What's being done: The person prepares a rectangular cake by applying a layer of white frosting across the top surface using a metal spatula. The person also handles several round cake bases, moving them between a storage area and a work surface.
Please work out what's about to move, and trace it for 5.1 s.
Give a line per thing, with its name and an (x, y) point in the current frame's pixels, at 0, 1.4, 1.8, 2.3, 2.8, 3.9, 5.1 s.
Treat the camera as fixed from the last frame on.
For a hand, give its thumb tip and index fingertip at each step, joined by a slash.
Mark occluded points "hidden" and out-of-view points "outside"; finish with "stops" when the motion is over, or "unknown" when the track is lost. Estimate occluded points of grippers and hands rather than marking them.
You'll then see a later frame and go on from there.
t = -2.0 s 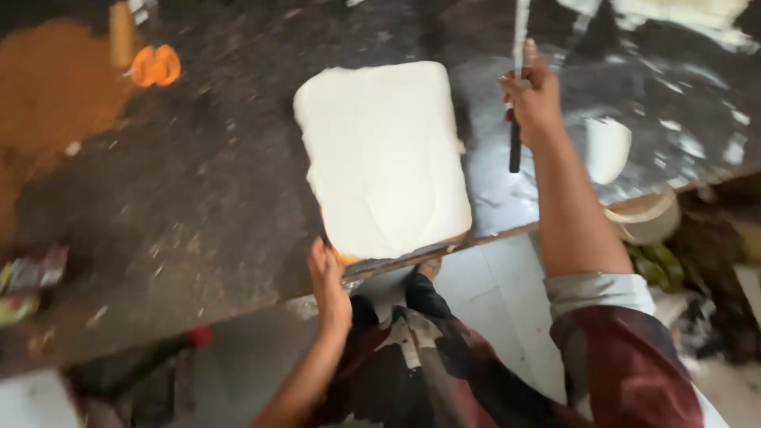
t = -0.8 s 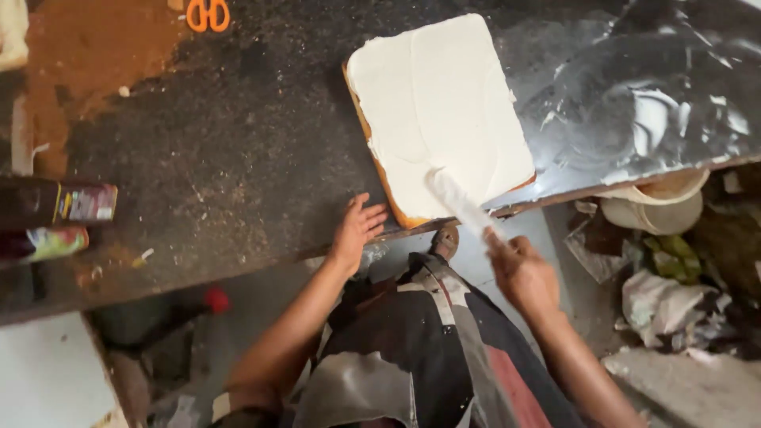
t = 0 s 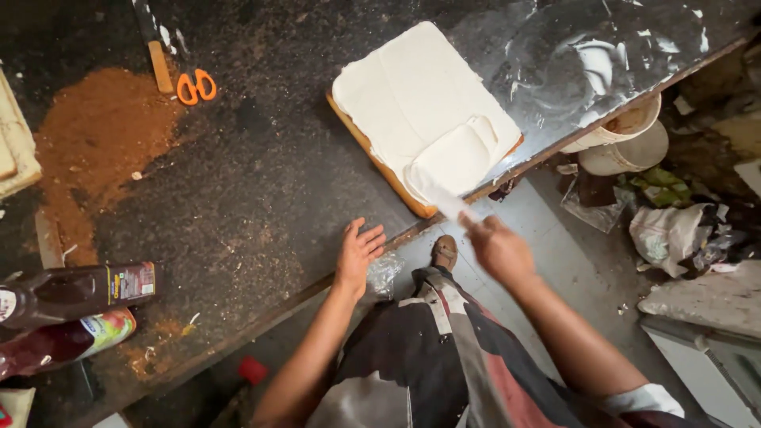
black-handled metal spatula: (454, 208) (503, 181) (490, 179) (486, 158) (534, 196) (516, 197) (498, 196)
left hand: (352, 224)/(363, 218) (326, 220)/(336, 215) (323, 221)/(334, 215) (323, 227)/(335, 220) (290, 141)/(287, 134) (330, 260)/(331, 243) (332, 251)/(346, 239)
right hand: (473, 235)/(469, 221) (514, 208)/(516, 188) (500, 207)/(501, 189) (494, 189)/(493, 177) (512, 208)/(524, 200) (523, 236)/(527, 204) (507, 225)/(508, 206)

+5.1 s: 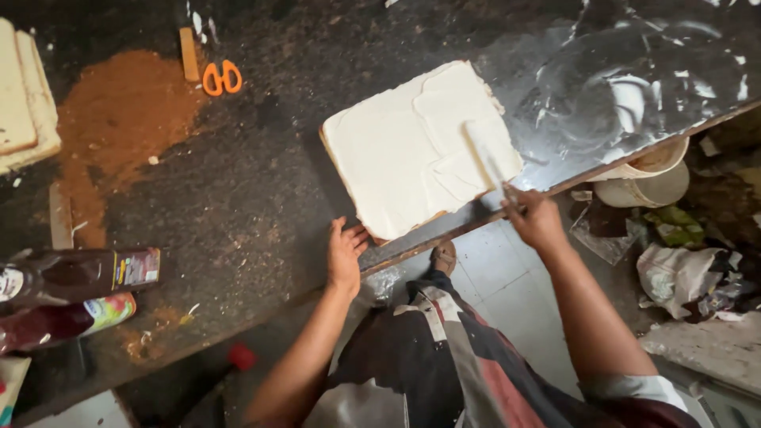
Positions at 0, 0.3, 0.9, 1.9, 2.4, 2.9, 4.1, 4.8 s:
black-handled metal spatula: (496, 176) (401, 249) (703, 225) (627, 159) (534, 168) (532, 163) (675, 254) (526, 155)
left hand: (333, 223)/(347, 216) (326, 223)/(351, 212) (543, 280)/(528, 275) (496, 259)/(499, 242) (389, 232)/(387, 214) (387, 233)/(387, 212) (538, 280)/(512, 270) (465, 241)/(463, 215)
right hand: (504, 204)/(505, 186) (434, 269)/(426, 255) (612, 209)/(601, 208) (583, 223)/(600, 217) (536, 229)/(546, 216) (534, 218)/(541, 204) outside (530, 198)/(537, 198)

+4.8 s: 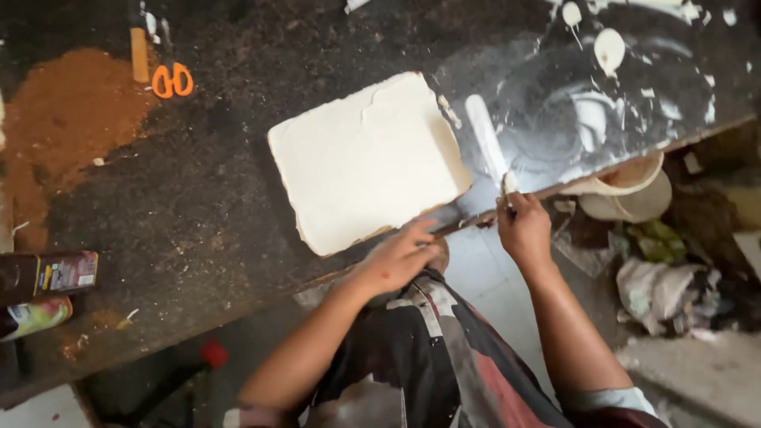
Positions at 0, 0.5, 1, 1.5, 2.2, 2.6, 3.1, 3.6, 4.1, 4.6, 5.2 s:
black-handled metal spatula: (495, 160) (480, 165) (400, 239) (552, 215) (517, 164) (552, 78) (506, 124) (480, 120) (429, 140) (499, 184) (724, 257)
left hand: (432, 251)/(432, 224) (401, 257)/(403, 229) (422, 273)/(417, 279) (488, 266)/(480, 258) (472, 284)/(470, 239) (423, 248)/(425, 213) (414, 245)/(418, 213) (421, 247)/(425, 215) (421, 240)/(424, 209) (443, 267)/(448, 254) (560, 292)/(551, 277)
right hand: (500, 204)/(507, 204) (490, 201)/(496, 201) (436, 262)/(434, 256) (612, 206)/(612, 190) (475, 214)/(479, 204) (548, 158)/(564, 125) (509, 168)/(518, 163) (493, 168)/(500, 157) (455, 182)/(462, 173) (520, 228)/(511, 221) outside

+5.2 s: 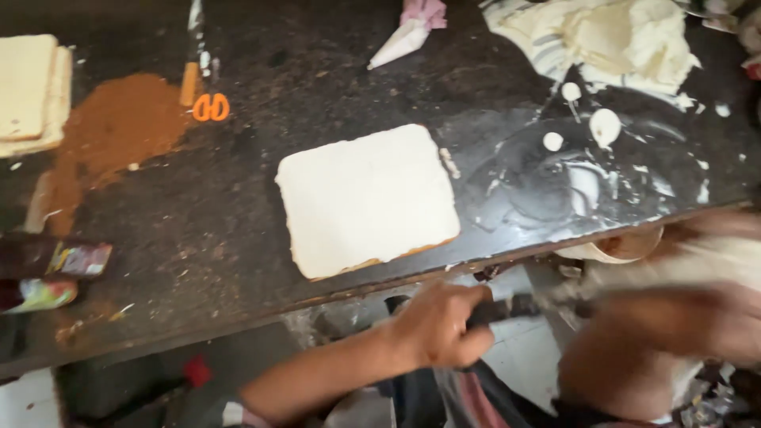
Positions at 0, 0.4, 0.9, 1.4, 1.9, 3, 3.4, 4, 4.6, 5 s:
black-handled metal spatula: (606, 283) (438, 227) (476, 190) (462, 195) (456, 188) (552, 194) (426, 197) (423, 194) (442, 275) (487, 236)
left hand: (483, 329)/(476, 316) (393, 304)/(390, 289) (429, 312)/(416, 282) (380, 310)/(370, 276) (378, 305)/(371, 272) (469, 287)/(467, 278) (399, 265)/(396, 284) (409, 298)/(408, 271) (378, 296)/(388, 278) (364, 311)/(375, 302)
right hand: (678, 213)/(679, 199) (556, 230)/(558, 219) (476, 244)/(485, 223) (473, 240)/(479, 221) (469, 235)/(473, 216) (511, 226)/(510, 220) (562, 201)/(579, 183) (418, 213)/(423, 207) (447, 308)/(450, 292) (485, 273)/(489, 258)

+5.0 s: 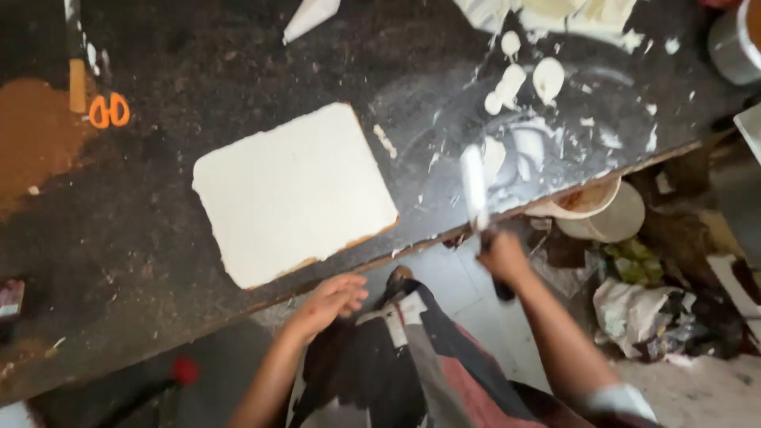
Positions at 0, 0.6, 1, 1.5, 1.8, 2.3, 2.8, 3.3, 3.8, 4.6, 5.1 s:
rectangular white-frosted cake: (295, 195) (383, 194) (373, 198) (319, 161) (319, 161) (319, 161) (319, 161) (319, 161) (342, 187) (308, 169) (308, 169)
black-handled metal spatula: (482, 216) (461, 107) (468, 141) (451, 160) (381, 118) (375, 131) (459, 172) (459, 159) (396, 84) (439, 175) (383, 131)
left hand: (351, 291)/(363, 283) (334, 275)/(338, 269) (304, 252)/(319, 250) (237, 186)/(260, 189) (241, 225)/(273, 227) (235, 226)/(270, 227) (218, 223)/(255, 222) (240, 277)/(275, 271) (287, 271)/(309, 272) (212, 217)/(242, 227) (215, 235)/(247, 240)
right hand: (478, 255)/(482, 239) (462, 146)/(458, 136) (469, 178)/(466, 165) (446, 194)/(454, 178) (379, 131)/(383, 110) (371, 139)/(372, 140) (483, 209)/(483, 182) (459, 191)/(455, 174) (408, 119)/(401, 106) (442, 204)/(445, 182) (384, 150)/(385, 144)

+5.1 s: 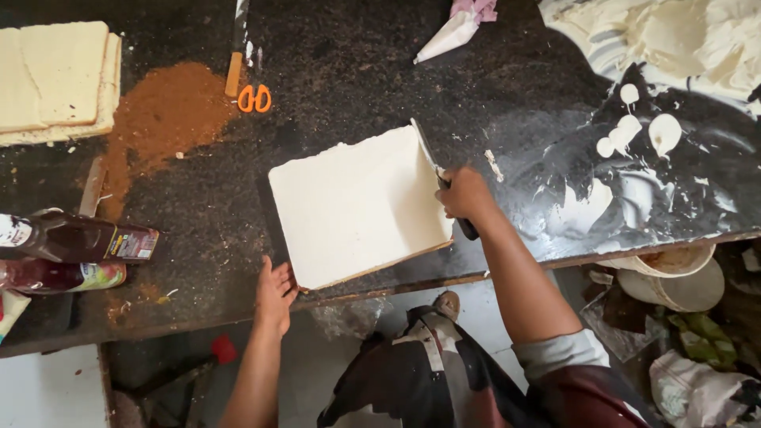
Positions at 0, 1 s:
black-handled metal spatula: (440, 175) (477, 268)
left hand: (263, 259)/(290, 263) (206, 338)/(237, 325)
right hand: (440, 195)/(440, 187) (488, 303)/(487, 287)

